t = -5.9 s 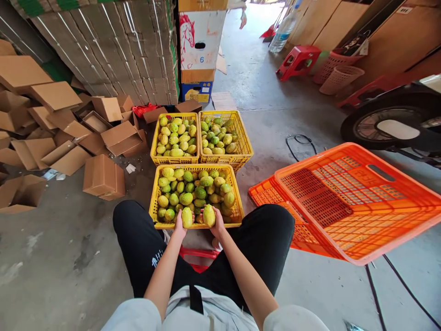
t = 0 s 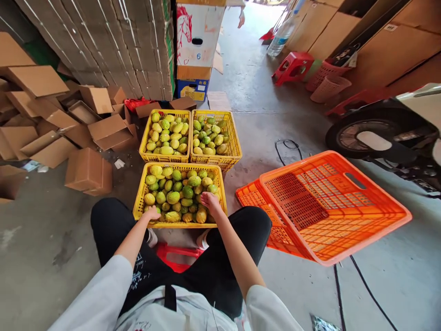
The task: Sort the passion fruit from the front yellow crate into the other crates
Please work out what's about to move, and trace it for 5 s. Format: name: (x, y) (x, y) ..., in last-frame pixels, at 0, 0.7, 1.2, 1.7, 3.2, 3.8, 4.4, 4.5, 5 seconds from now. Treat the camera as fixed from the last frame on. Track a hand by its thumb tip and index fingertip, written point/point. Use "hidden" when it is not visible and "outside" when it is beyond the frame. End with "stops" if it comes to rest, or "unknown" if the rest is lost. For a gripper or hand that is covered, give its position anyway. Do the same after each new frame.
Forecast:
yellow-green passion fruit: hidden hidden hidden (166, 208) (169, 199) (169, 213) (167, 213) (168, 214) (169, 209)
green passion fruit: hidden hidden hidden (192, 216) (188, 198) (193, 215) (193, 214) (193, 217) (190, 209)
right hand: (203, 194)/(202, 193) (195, 220)/(197, 211) (194, 215)/(196, 213) (188, 209)/(191, 209) (184, 197)/(189, 193) (192, 203)/(193, 205) (192, 207)/(194, 204) (190, 207)/(193, 204) (195, 202)/(191, 203)

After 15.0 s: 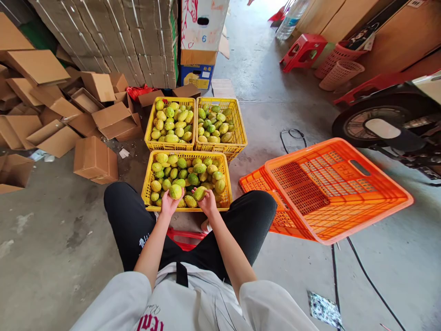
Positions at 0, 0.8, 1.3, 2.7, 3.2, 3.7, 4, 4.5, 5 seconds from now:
left hand: (169, 188)/(174, 184) (174, 189)/(176, 187) (171, 187)/(175, 185) (176, 190)/(178, 189) (171, 190)/(175, 189) (173, 189)/(176, 187) (179, 191)/(180, 191) (171, 189)/(178, 187) (174, 191)/(177, 191)
right hand: (203, 187)/(201, 188) (202, 186)/(202, 190) (204, 186)/(201, 187) (206, 190)/(206, 190) (205, 190)/(204, 190) (199, 188)/(200, 188) (193, 192)/(195, 189) (202, 187)/(198, 185) (198, 188)/(199, 185)

